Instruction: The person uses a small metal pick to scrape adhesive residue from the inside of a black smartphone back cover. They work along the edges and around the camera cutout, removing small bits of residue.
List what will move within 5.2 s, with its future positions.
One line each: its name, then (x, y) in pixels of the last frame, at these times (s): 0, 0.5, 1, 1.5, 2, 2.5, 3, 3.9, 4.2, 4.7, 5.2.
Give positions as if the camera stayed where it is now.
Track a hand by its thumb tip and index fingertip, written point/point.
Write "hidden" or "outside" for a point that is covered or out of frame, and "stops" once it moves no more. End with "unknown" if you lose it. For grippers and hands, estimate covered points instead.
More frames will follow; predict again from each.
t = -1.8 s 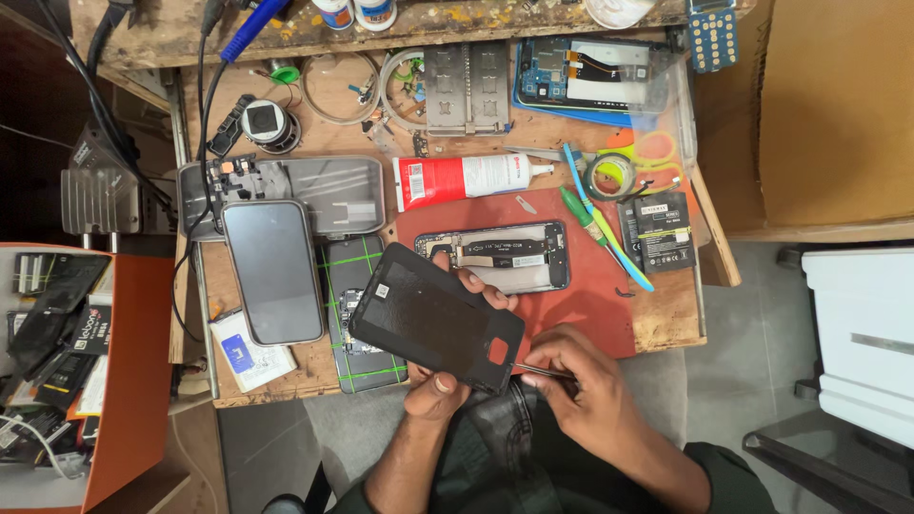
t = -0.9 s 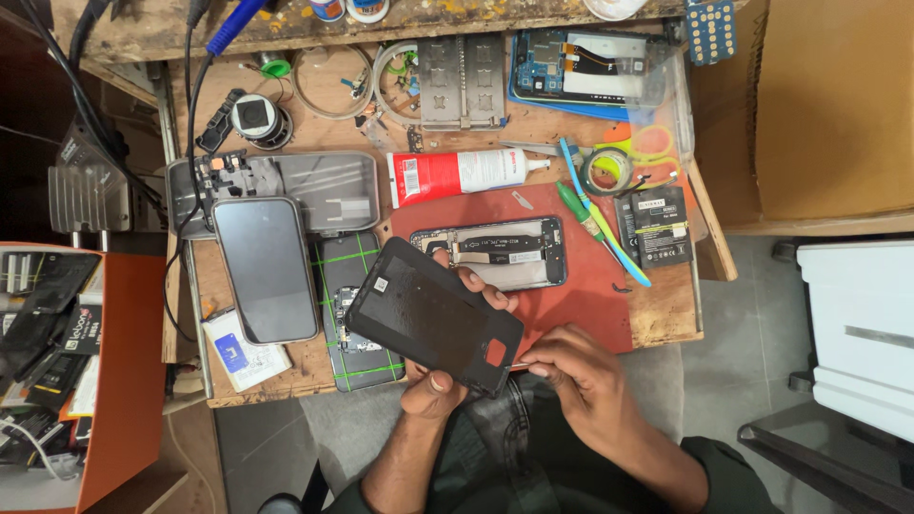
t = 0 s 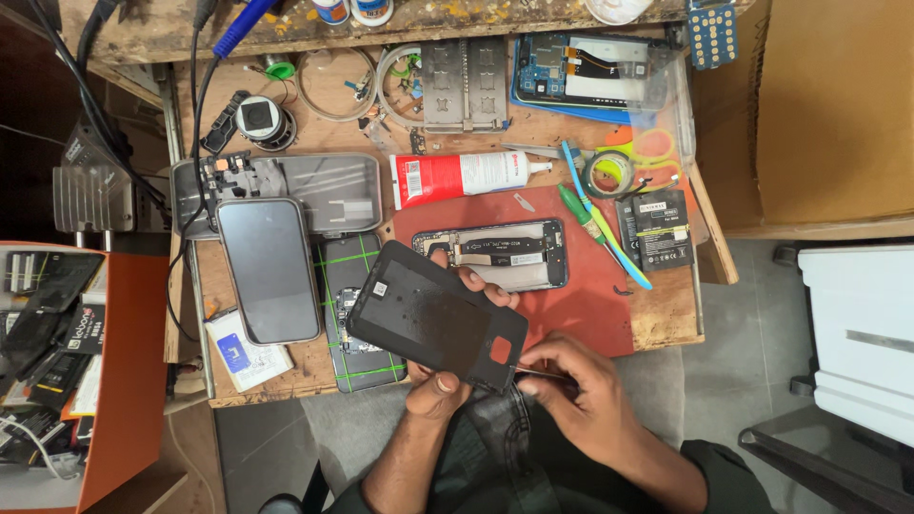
left hand: (455, 380)/(441, 254) (457, 381)/(445, 254) (456, 381)/(442, 255) (451, 384)/(441, 272) (448, 383)/(453, 324) (454, 387)/(443, 279) (457, 383)/(440, 257) (461, 387)/(422, 261) stops
right hand: (528, 385)/(530, 366) (535, 368)/(529, 362) (533, 372)/(530, 362) (525, 379)/(529, 368) (523, 388)/(530, 369) (523, 375)/(518, 366) (531, 372)/(523, 366) (538, 375)/(534, 362) (537, 373)/(539, 362) (528, 383)/(542, 363) (545, 363)/(535, 357)

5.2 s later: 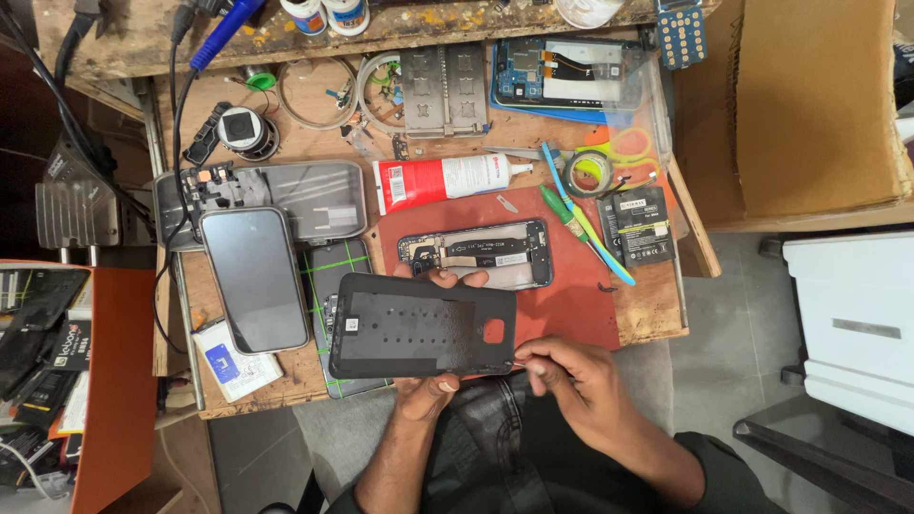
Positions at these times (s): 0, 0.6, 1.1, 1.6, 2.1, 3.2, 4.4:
black smartphone back cover: (423, 327) (438, 337) (443, 374) (459, 385) stops
small metal pick: (544, 366) (554, 347) (562, 343) stops
left hand: (452, 382)/(404, 267) (479, 382)/(423, 276) (531, 381)/(450, 326) (538, 378)/(463, 348) (540, 375)/(465, 356) (535, 374)/(466, 349) (542, 370)/(466, 351)
right hand: (530, 362)/(521, 356) (540, 342)/(535, 337) (533, 357)/(542, 334) (557, 333)/(543, 326) (551, 331)/(546, 323) (552, 331)/(546, 330) (545, 344)/(550, 333)

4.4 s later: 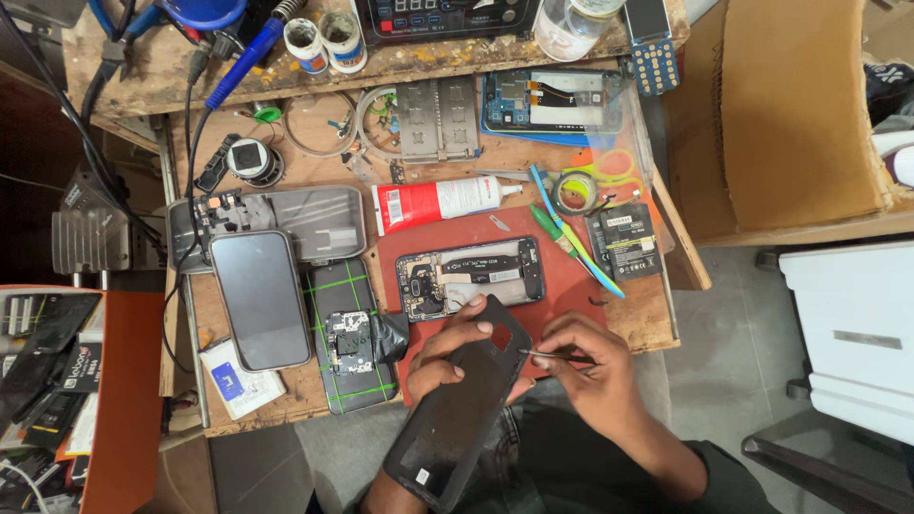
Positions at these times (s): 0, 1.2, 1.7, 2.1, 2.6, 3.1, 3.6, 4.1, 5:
left hand: (534, 385)/(460, 367) (530, 383)/(462, 372) (528, 384)/(455, 370) (530, 381)/(450, 369) (526, 386)/(455, 370) (530, 386)/(452, 369) (527, 384)/(452, 373) (527, 384)/(454, 373) (536, 410)/(465, 374)

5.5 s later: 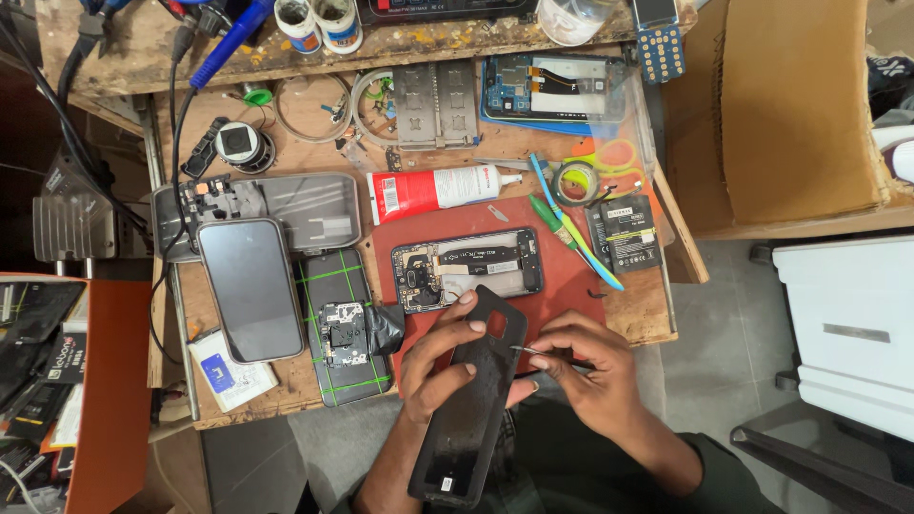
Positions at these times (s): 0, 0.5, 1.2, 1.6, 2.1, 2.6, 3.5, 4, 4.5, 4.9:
left hand: (536, 393)/(470, 368) (524, 385)/(474, 367) (534, 386)/(475, 363) (536, 380)/(478, 363) (537, 385)/(478, 365) (536, 384)/(472, 362) (536, 385)/(471, 359) (529, 380)/(464, 356) stops

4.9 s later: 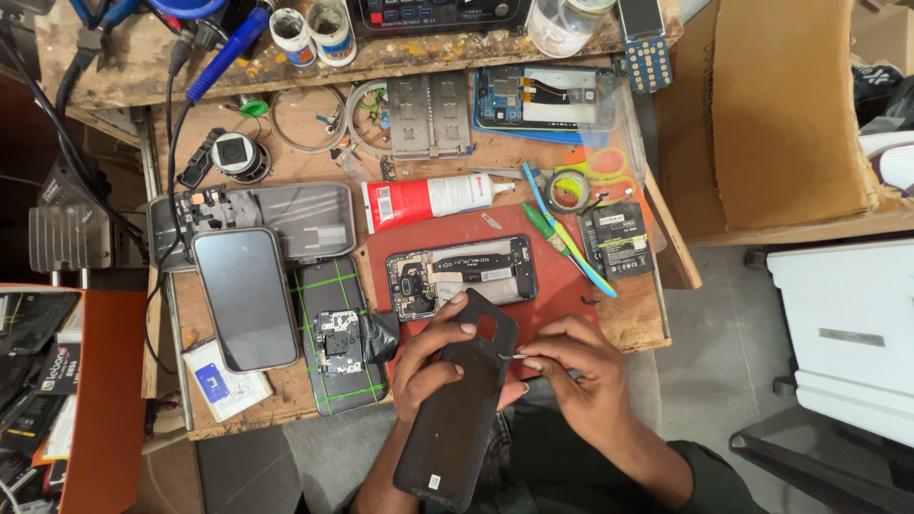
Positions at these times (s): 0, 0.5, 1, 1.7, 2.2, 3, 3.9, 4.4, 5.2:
left hand: (524, 388)/(458, 365) (522, 389)/(457, 365) (526, 397)/(459, 366) (525, 396)/(460, 365) (531, 418)/(469, 367) (525, 403)/(469, 370) (520, 389)/(461, 369) (525, 396)/(464, 369) (525, 404)/(463, 371)
right hand: (532, 358)/(526, 347) (524, 368)/(523, 357) (523, 365)/(513, 360) (523, 377)/(518, 363) (523, 366)/(520, 358) (524, 366)/(518, 363) (529, 366)/(520, 367) (525, 383)/(530, 364) (524, 380)/(519, 371)

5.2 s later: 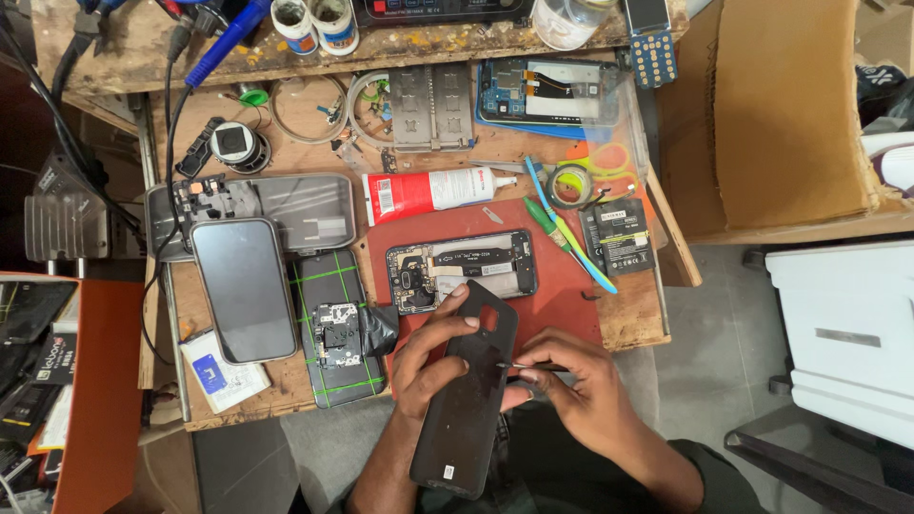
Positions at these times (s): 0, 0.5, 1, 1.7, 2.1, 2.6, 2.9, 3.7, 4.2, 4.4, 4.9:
small metal pick: (541, 368) (540, 370) (541, 373) (540, 373) (557, 368) (537, 380) (536, 378) (559, 360) (542, 389) (540, 379) (533, 380)
left hand: (527, 397)/(465, 364) (526, 394)/(461, 364) (521, 396)/(464, 363) (524, 392)/(458, 362) (532, 404)/(466, 368) (515, 387)/(464, 365) (497, 374)/(466, 360) (527, 404)/(464, 368) (520, 394)/(462, 365) (521, 404)/(459, 366) (500, 371)/(461, 361)
right hand: (525, 373)/(520, 364) (534, 366)/(524, 372) (529, 379)/(519, 364) (523, 382)/(531, 373) (535, 377)/(541, 358) (530, 391)/(529, 373) (529, 383)/(526, 374) (548, 361)/(541, 359) (532, 387)/(524, 378) (535, 380)/(528, 371) (525, 380)/(525, 372)

